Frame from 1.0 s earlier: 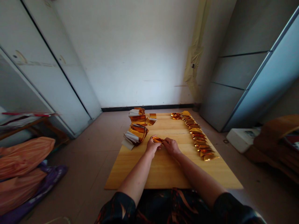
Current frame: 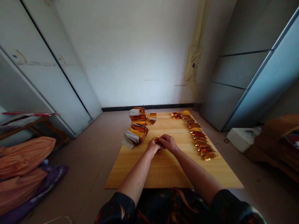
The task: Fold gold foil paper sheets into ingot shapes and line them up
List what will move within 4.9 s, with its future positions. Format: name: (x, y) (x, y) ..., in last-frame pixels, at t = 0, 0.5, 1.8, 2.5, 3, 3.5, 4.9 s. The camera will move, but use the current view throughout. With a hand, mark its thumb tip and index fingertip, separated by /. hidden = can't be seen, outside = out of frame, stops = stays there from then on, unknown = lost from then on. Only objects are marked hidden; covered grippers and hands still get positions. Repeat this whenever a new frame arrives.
folded gold foil ingot: (158, 142) (159, 142) (159, 141) (161, 140) (164, 136) (168, 133) (179, 115)
left hand: (163, 146)/(160, 139) (163, 145)/(163, 142) (162, 141)/(160, 138) (161, 142)/(160, 138) (162, 141)/(160, 134) (163, 138)/(161, 130) (162, 139)/(162, 135)
right hand: (160, 139)/(159, 141) (161, 139)/(160, 142) (162, 142)/(162, 141) (168, 142)/(168, 142) (172, 137)/(170, 137) (174, 132)/(174, 133) (182, 117)/(181, 118)

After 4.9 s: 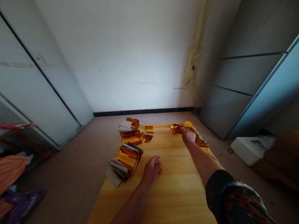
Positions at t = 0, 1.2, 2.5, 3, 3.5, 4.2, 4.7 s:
gold foil paper sheet with white back: hidden hidden hidden hidden (126, 160) (161, 175) (160, 183)
left hand: (161, 166)/(161, 158) (134, 163)/(134, 165) (133, 166)/(135, 167) (138, 165)/(133, 162) (134, 162)/(136, 163) (150, 186)/(155, 185) (149, 172)/(152, 167)
right hand: (184, 131)/(183, 132) (169, 167)/(166, 168) (170, 171)/(170, 174) (170, 172)/(169, 174) (170, 171)/(169, 173) (174, 181)/(171, 157) (166, 191)/(166, 189)

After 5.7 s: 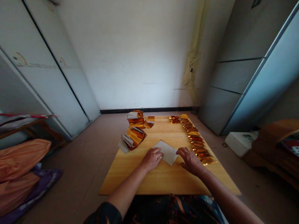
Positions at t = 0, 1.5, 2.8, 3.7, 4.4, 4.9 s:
gold foil paper sheet with white back: (165, 152) (162, 154) (159, 153) (160, 153) (160, 153) (162, 151)
left hand: (160, 156)/(164, 156) (159, 161)/(161, 160) (155, 156)/(157, 156) (155, 155)/(157, 154) stops
right hand: (182, 162)/(176, 155) (170, 154)/(170, 154) (164, 145)/(162, 144) (164, 145)/(165, 146) (162, 156)/(163, 150) (171, 151)/(167, 146)

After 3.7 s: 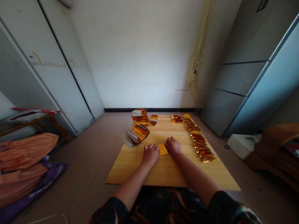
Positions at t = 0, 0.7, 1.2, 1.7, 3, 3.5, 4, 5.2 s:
left hand: (158, 151)/(160, 150) (160, 152)/(162, 150) (158, 153)/(162, 150) (162, 155)/(161, 150) (157, 144)/(157, 140) (159, 145)/(160, 147) (158, 152)/(161, 152) (159, 153)/(160, 153)
right hand: (166, 142)/(167, 143) (164, 153)/(165, 147) (173, 148)/(169, 143) (168, 155)/(166, 152) (167, 145)/(167, 145) (168, 144)/(168, 144) (164, 148)/(167, 145) (164, 150)/(166, 143)

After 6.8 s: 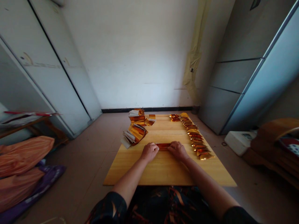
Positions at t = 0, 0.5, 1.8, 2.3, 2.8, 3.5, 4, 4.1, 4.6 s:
left hand: (157, 147)/(159, 151) (158, 149)/(159, 148) (156, 155)/(160, 154) (157, 154)/(160, 154) (157, 155)/(160, 153) (160, 150)/(160, 149) (159, 153)/(161, 154) stops
right hand: (169, 147)/(169, 150) (169, 147)/(171, 149) (162, 151)/(166, 147) (173, 148)/(170, 148) (160, 149)/(166, 145) (171, 150)/(170, 146) (171, 149)/(170, 147) (171, 149)/(169, 147) (169, 153)/(169, 150)

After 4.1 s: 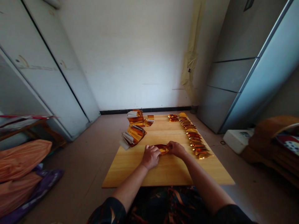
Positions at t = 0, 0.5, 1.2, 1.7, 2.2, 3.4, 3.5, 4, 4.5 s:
right hand: (170, 149)/(168, 148) (168, 153)/(168, 150) (171, 152)/(168, 152) (170, 150)/(168, 152) (168, 150)/(167, 146) (168, 161)/(164, 155) (169, 162)/(165, 156) (166, 157)/(165, 156) (166, 159)/(165, 156)

